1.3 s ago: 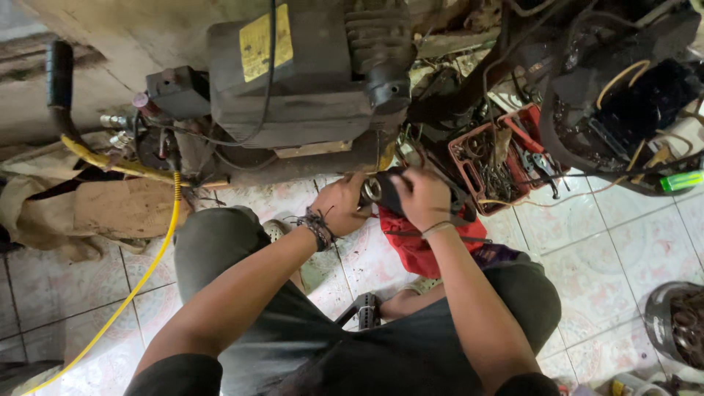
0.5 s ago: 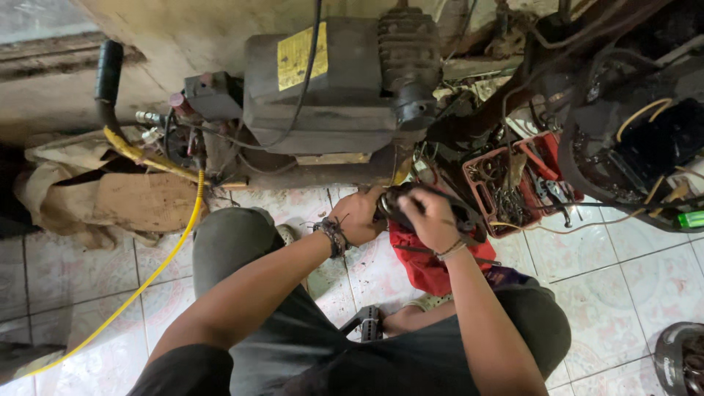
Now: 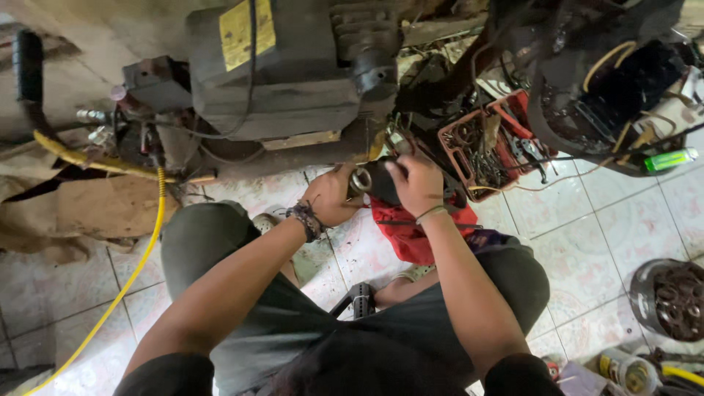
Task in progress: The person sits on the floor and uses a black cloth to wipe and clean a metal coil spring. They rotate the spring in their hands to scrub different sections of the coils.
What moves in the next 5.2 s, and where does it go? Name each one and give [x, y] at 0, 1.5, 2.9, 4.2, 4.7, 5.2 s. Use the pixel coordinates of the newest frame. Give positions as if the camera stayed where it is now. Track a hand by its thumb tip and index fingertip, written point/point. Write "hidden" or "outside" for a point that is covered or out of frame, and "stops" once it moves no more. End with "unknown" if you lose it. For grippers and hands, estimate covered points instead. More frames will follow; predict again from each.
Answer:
small black cloth: [387, 171] [374, 180] [387, 170] [373, 176] [393, 166] [373, 175]
right hand: [387, 166]/[397, 169] [369, 183]/[378, 188] [382, 162]/[392, 169] [368, 174]/[379, 184] [388, 162]/[402, 174] [373, 175]/[380, 181]

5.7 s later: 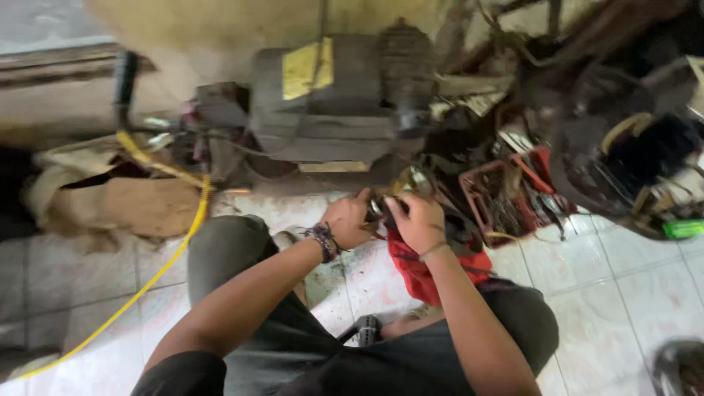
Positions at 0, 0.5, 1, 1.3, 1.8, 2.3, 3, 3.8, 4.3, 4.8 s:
metal coil spring: [375, 208] [256, 227] [70, 331] [56, 380] outside [56, 384] [108, 270] [348, 198] [411, 216] [387, 219]
small black cloth: [394, 205] [280, 211] [74, 282] [70, 329] [71, 354] [78, 315] [131, 226] [389, 189] [438, 222] [417, 217]
left hand: [378, 224]/[371, 198] [266, 250]/[249, 224] [101, 339]/[65, 330] [85, 383]/[56, 382] outside [88, 386]/[59, 384] [135, 285]/[102, 271] [357, 226]/[349, 190] [409, 236]/[417, 205] [384, 239]/[386, 214]
right hand: [386, 200]/[396, 205] [262, 210]/[275, 214] [52, 293]/[92, 284] [58, 336]/[94, 327] [46, 363]/[85, 362] [67, 319]/[101, 321] [113, 221]/[154, 244] [380, 184]/[392, 193] [431, 217]/[436, 230] [415, 215]/[426, 224]

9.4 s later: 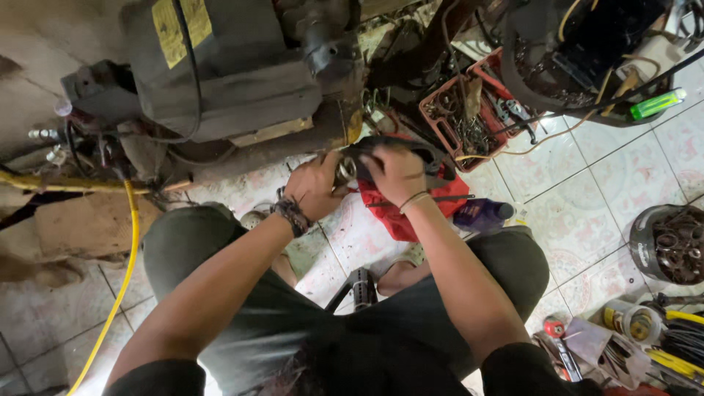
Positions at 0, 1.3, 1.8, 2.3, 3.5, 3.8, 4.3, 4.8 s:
small black cloth: [367, 160] [362, 171] [380, 152] [369, 160] [373, 160] [365, 161] [385, 149] [369, 167]
right hand: [364, 161]/[374, 163] [352, 170]/[358, 174] [373, 149]/[383, 160] [364, 153]/[372, 166] [370, 159]/[379, 164] [362, 158]/[374, 171] [376, 144]/[382, 152] [360, 167]/[367, 169]

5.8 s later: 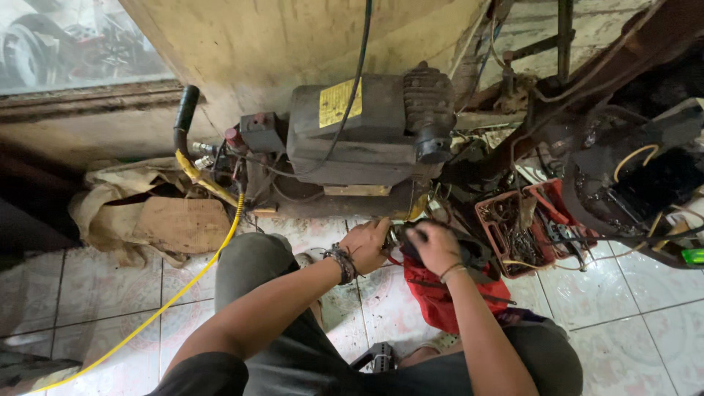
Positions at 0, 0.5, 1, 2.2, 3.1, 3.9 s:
small black cloth: [412, 234] [418, 236] [422, 240] [419, 236] [433, 232] [412, 242]
left hand: [386, 252]/[389, 230] [395, 250]/[395, 232] [394, 258]/[397, 237] [394, 247]/[392, 227] [402, 259]/[398, 233] [408, 255]/[397, 229]
right hand: [407, 236]/[412, 241] [415, 236]/[418, 240] [418, 240]/[423, 242] [413, 238]/[413, 246] [427, 231]/[431, 243] [405, 243]/[411, 246]

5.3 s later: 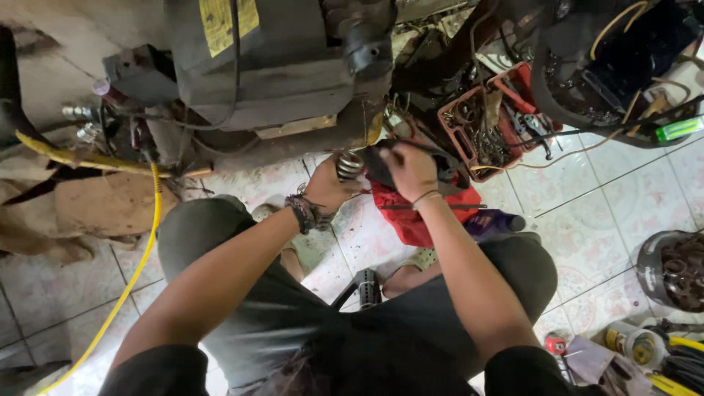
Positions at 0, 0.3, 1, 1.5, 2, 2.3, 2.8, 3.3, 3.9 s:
small black cloth: [384, 157] [369, 163] [383, 152] [368, 166] [378, 158] [373, 154] [365, 161] stops
left hand: [371, 185]/[361, 167] [362, 171]/[353, 169] [364, 175]/[358, 163] [358, 168]/[351, 154] [358, 173]/[347, 165] [361, 172]/[347, 167] [362, 172]/[354, 159] [359, 174]/[349, 160] [355, 179]/[343, 162]
right hand: [382, 154]/[391, 163] [364, 162]/[373, 166] [380, 149]/[390, 162] [362, 165]/[370, 173] [373, 156]/[382, 165] [371, 154]/[381, 161] [367, 163]/[368, 157] [365, 169]/[363, 166] [362, 168]/[362, 163]

